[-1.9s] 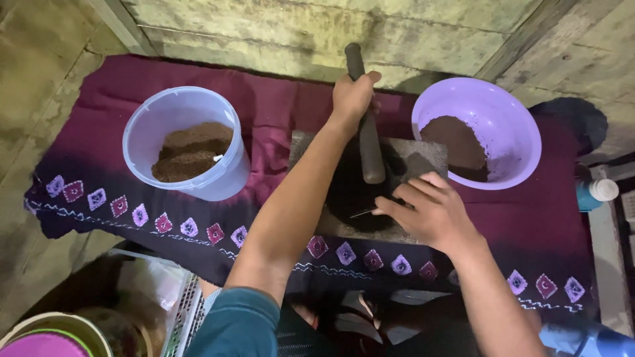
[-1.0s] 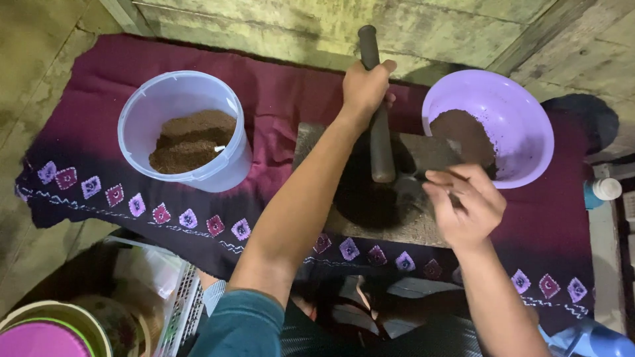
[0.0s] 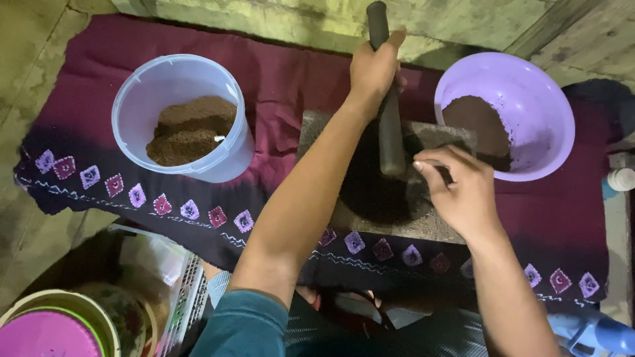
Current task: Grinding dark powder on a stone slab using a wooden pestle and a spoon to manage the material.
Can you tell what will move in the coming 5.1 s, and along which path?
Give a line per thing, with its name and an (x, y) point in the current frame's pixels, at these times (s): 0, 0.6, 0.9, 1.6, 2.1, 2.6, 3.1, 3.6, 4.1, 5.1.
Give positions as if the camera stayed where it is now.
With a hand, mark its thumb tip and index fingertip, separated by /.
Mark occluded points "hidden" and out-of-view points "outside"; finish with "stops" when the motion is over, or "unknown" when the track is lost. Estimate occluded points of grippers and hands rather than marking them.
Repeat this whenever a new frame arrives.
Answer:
metal spoon: (425, 165) (420, 178) (418, 173) (412, 182) (420, 172) (418, 174) (415, 167) (398, 178) (400, 174) (420, 169)
left hand: (402, 32)/(397, 64) (404, 31)/(397, 60) (404, 36)/(393, 64) (394, 48)/(386, 69) (399, 46)/(391, 72) (413, 56)/(414, 63) (420, 48)/(413, 56) (421, 52)/(415, 63) (419, 53)/(419, 54) (422, 52)/(412, 59)
right hand: (419, 163)/(416, 159) (411, 183)/(412, 182) (421, 167)/(415, 170) (407, 186)/(406, 181) (423, 171)/(419, 170) (419, 170)/(415, 171) (418, 165)/(407, 164) (398, 182)/(394, 178) (404, 174)/(401, 173) (426, 164)/(419, 166)

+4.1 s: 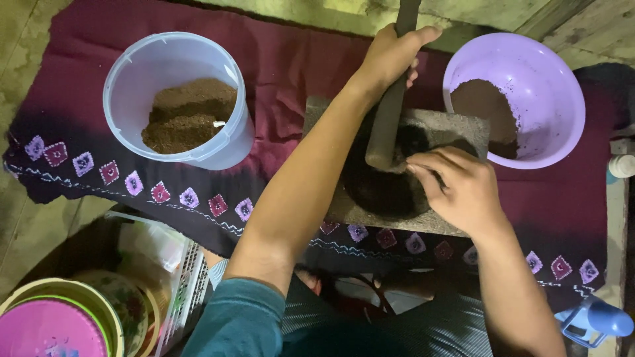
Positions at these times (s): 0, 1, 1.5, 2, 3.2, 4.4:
metal spoon: (411, 164) (431, 159) (420, 167) (415, 171) (419, 156) (421, 167)
left hand: (436, 33)/(433, 34) (439, 32)/(425, 39) (438, 31)/(417, 53) (437, 30)/(419, 50) (435, 29)/(417, 44) (438, 31)/(422, 42)
right hand: (414, 164)/(411, 163) (438, 153)/(430, 156) (425, 165)/(418, 164) (416, 172)/(414, 168) (426, 155)/(418, 149) (426, 166)/(418, 161)

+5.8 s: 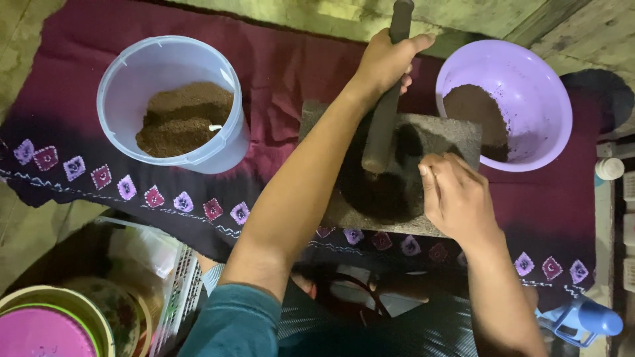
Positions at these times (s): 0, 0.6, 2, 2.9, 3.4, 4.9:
metal spoon: (424, 171) (425, 171) (445, 161) (438, 176) (432, 175) (403, 176)
right hand: (427, 168)/(429, 174) (428, 169)/(427, 172) (448, 159)/(450, 149) (419, 172)/(443, 173) (416, 173)/(438, 176) (406, 184)/(396, 173)

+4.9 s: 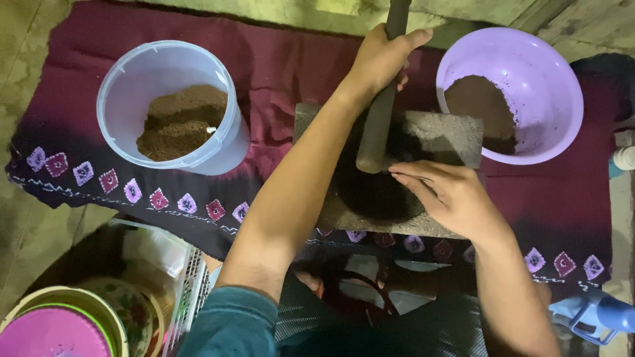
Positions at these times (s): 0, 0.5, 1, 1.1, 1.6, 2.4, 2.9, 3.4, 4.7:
metal spoon: (399, 174) (395, 171) (411, 171) (415, 168) (427, 164) (421, 171) (433, 157) (418, 171) (537, 191)
left hand: (427, 32)/(410, 45) (430, 32)/(416, 48) (435, 34)/(409, 43) (437, 35)/(409, 44) (457, 37)/(425, 43) (439, 45)/(419, 47) (423, 50)/(413, 44) (417, 51)/(405, 48) (420, 53)/(409, 51)
right hand: (401, 182)/(392, 170) (398, 182)/(391, 171) (413, 169)/(400, 169) (417, 168)/(405, 162) (427, 169)/(417, 158) (418, 173)/(408, 172) (440, 156)/(432, 155) (422, 164)/(415, 167) (562, 219)/(559, 214)

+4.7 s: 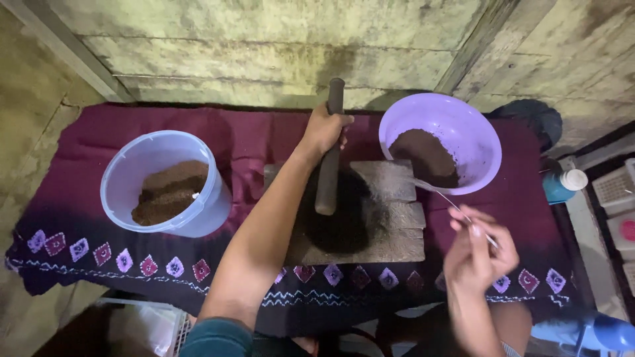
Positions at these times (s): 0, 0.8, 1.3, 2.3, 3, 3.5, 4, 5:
long dark pestle: (330, 149) (332, 148) (332, 145) (341, 163) (345, 198) (347, 240) (344, 212) (345, 215)
left hand: (352, 118)/(343, 118) (359, 109)/(349, 117) (358, 99)/(353, 120) (367, 124)/(357, 146) (363, 170)/(357, 203) (352, 221)/(351, 257) (359, 189)/(360, 214) (359, 195)/(355, 225)
right hand: (476, 226)/(474, 224) (422, 246)/(418, 245) (387, 178)/(392, 152) (365, 188)/(371, 163) (365, 188)/(370, 167) (363, 192)/(374, 173) (366, 191)/(375, 174) (369, 191)/(375, 173)

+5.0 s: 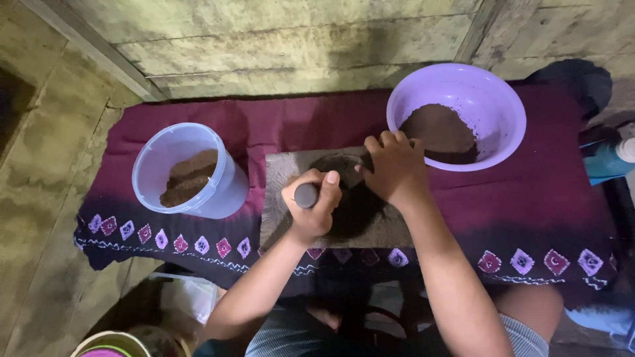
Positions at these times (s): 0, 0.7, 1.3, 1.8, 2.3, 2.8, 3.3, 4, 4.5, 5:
left hand: (333, 171)/(333, 201) (325, 172)/(326, 201) (332, 176)/(332, 203) (340, 177)/(339, 207) (339, 176)/(339, 205) (342, 166)/(340, 195) (330, 179)/(331, 210) (352, 173)/(346, 199) (328, 174)/(326, 201) (343, 162)/(339, 193)

